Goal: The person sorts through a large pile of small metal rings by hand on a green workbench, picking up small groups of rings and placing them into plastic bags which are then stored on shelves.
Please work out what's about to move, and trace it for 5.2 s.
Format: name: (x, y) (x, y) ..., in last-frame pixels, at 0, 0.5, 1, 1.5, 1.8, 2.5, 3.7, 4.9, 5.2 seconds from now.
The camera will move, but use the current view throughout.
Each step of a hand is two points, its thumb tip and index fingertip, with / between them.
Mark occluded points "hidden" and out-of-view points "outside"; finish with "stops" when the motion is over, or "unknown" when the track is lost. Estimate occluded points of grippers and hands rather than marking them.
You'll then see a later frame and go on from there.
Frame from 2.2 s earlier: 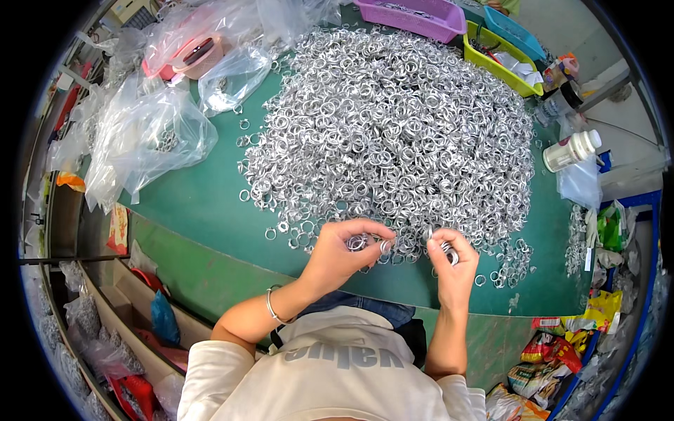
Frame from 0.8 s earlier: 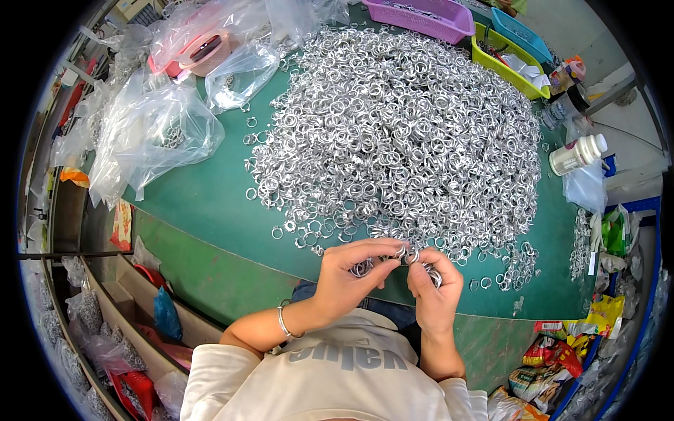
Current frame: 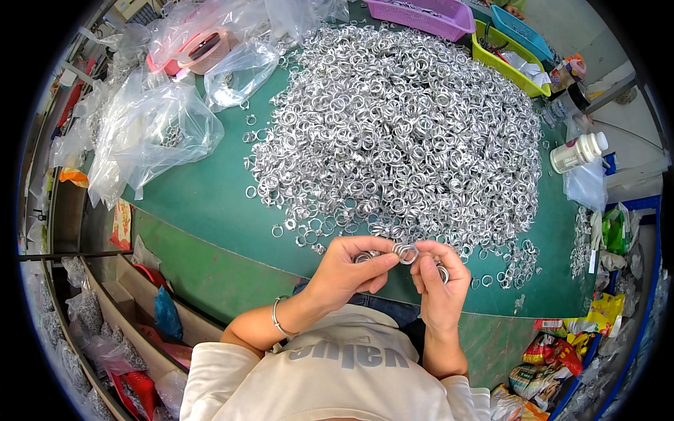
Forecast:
handful of silver metal rings: (365, 258) (357, 272) (357, 282) (358, 279) (363, 267) (364, 248) (347, 199) (367, 242) (365, 255)
handful of silver metal rings: (441, 273) (434, 275) (433, 279) (431, 280) (429, 275) (450, 229) (443, 225) (422, 269) (426, 266)
left hand: (391, 259)/(402, 252) (389, 269)/(400, 260) (389, 274)/(400, 261) (390, 281)/(397, 271) (388, 270)/(393, 261) (376, 224)/(384, 233) (370, 202)/(371, 197) (387, 252)/(393, 246) (362, 225)/(366, 248)
right hand: (419, 259)/(415, 246) (411, 264)/(410, 257) (409, 268)/(409, 260) (406, 271)/(406, 263) (412, 268)/(411, 265) (432, 212)/(431, 207) (437, 213)/(437, 205) (413, 246)/(407, 247) (428, 244)/(417, 239)

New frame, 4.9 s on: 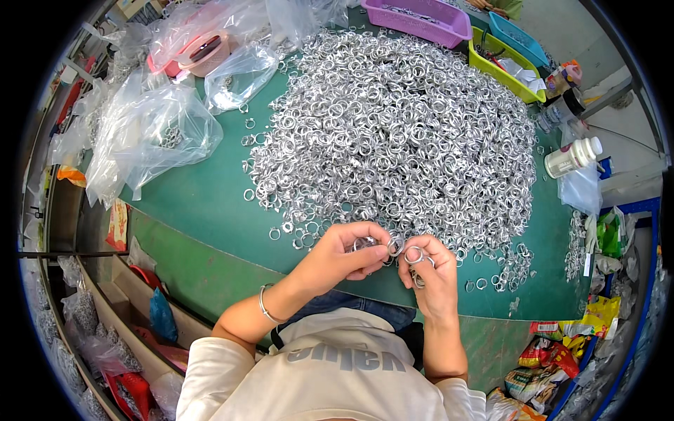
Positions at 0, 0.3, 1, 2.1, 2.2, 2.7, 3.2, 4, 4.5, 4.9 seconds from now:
handful of silver metal rings: (363, 245) (362, 257) hidden (386, 239) (382, 240) (382, 250) (380, 245) (331, 226) (296, 212) (153, 131)
handful of silver metal rings: (417, 272) (422, 269) hidden (448, 259) (441, 264) (446, 255) (427, 262) hidden hidden hidden
left hand: (383, 255)/(388, 249) (358, 229)/(362, 251) (389, 210)/(391, 198) (407, 242)/(413, 233) (403, 241)/(409, 234) (380, 223)/(405, 221) (391, 251)/(394, 196) (380, 232)/(400, 226) (294, 186)/(307, 188) (147, 131)/(150, 122)
right hand: (408, 249)/(402, 250) (423, 247)/(412, 243) (433, 224)/(434, 221) (450, 233)/(445, 233) (441, 239)/(436, 240) (459, 233)/(447, 229) (436, 236)/(425, 231) (383, 247)/(379, 233) (361, 256)/(352, 217) (389, 241)/(384, 235)

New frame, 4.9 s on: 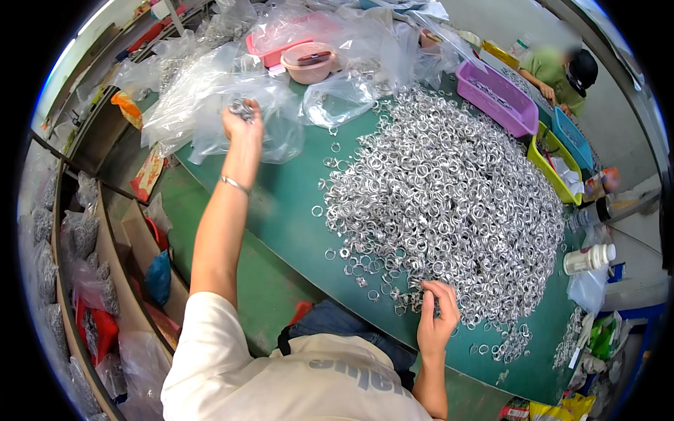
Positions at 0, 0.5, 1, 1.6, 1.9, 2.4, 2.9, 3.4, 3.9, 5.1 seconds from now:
handful of silver metal rings: (242, 109) (254, 122) hidden hidden hidden hidden hidden hidden hidden hidden
left hand: (234, 106)/(240, 99) (296, 157)/(285, 138) (371, 254)/(385, 239) (366, 287)/(384, 281) (374, 286)/(389, 275) (371, 294)/(387, 289) (378, 287)/(390, 280) (389, 284)/(395, 278) (398, 283)/(416, 271) (425, 297)/(437, 289)
right hand: (428, 292)/(426, 286) (412, 246)/(418, 238) (443, 279)/(446, 271) (429, 304)/(431, 295) (448, 307)/(449, 300) (420, 296)/(425, 290) (443, 296)/(453, 290) (428, 309)/(431, 306) (447, 308)/(462, 296) (442, 308)/(458, 297)

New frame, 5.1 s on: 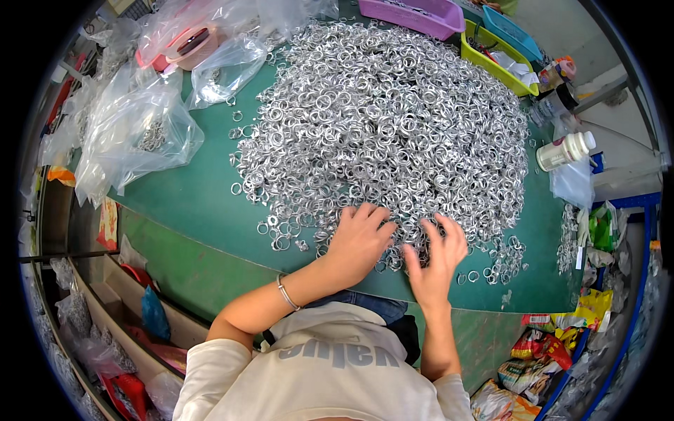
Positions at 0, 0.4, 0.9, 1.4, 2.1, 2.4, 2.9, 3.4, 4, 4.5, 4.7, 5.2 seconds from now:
small cluster of interlocked silver rings: hidden hidden hidden (387, 232) (390, 222) (392, 230) (394, 233) (400, 236) (402, 236) (403, 233) (401, 236) (397, 233)
left hand: (384, 238)/(395, 225) (394, 243)/(405, 230) (369, 230)/(373, 221) (373, 238)/(375, 228) (374, 222)/(379, 213) (376, 232)/(380, 224) (378, 226)/(381, 219) (383, 231)/(386, 223) (385, 232)/(390, 223) (387, 232)/(389, 224) (385, 234)/(387, 224) (383, 232)/(382, 224)
right hand: (409, 245)/(422, 228) (418, 247)/(424, 245) (429, 243)/(431, 233) (400, 236)/(396, 227) (406, 226)/(402, 219) (398, 230)/(398, 217) (398, 236)/(395, 224) (403, 236)/(398, 226) (412, 231)/(399, 221) (412, 232)/(406, 210) (415, 237)/(401, 216) (396, 242)/(396, 226)

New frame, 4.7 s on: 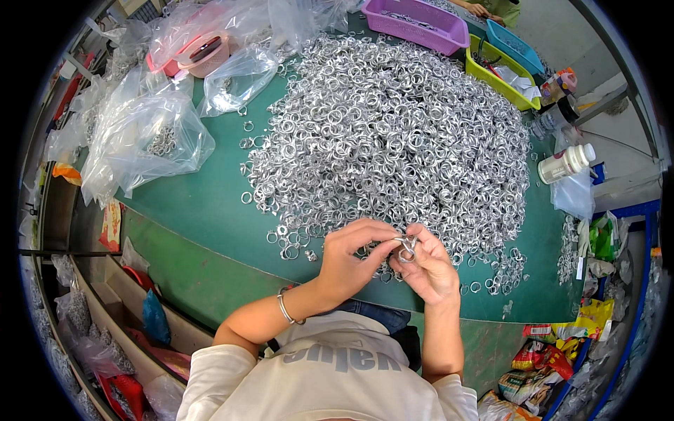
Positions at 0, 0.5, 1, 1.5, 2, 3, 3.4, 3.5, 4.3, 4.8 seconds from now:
left hand: (392, 245)/(394, 236) (389, 243)/(389, 235) (390, 245)/(390, 239) (393, 243)/(394, 240) (387, 231)/(389, 227) (356, 221)/(365, 203) (368, 226)/(380, 205) (371, 227)/(381, 206) (362, 247)/(375, 227) (365, 243)/(384, 223)
right hand: (420, 248)/(407, 228) (402, 253)/(402, 237) (406, 259)/(404, 249) (413, 258)/(405, 246) (407, 249)/(407, 234) (414, 243)/(412, 232) (415, 225)/(421, 214) (406, 217)/(411, 208) (383, 250)/(386, 223) (405, 217)/(412, 190)

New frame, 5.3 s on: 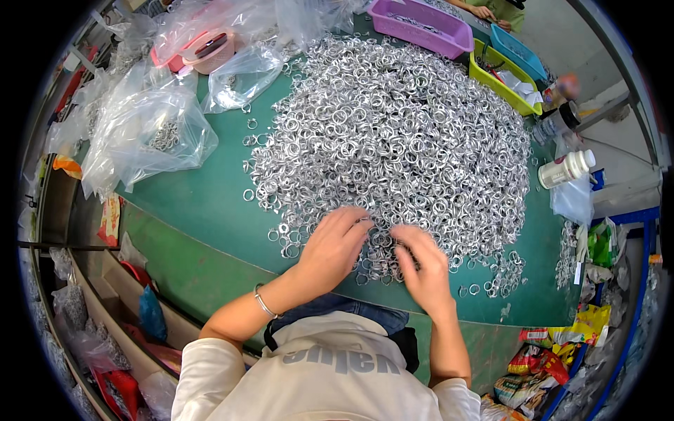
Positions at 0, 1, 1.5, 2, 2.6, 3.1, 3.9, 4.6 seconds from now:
left hand: (361, 245)/(373, 225) (371, 256)/(392, 240) (386, 213)/(395, 195) (386, 205)/(393, 187) (355, 218)/(368, 197) (385, 210)/(393, 199) (367, 235)/(370, 225) (388, 196)/(387, 194)
right hand: (400, 247)/(399, 228) (432, 211)/(425, 196) (429, 194)/(429, 187) (423, 203)/(428, 205) (434, 198)/(438, 194) (428, 213)/(434, 213) (429, 203)/(431, 200) (468, 234)/(458, 230)

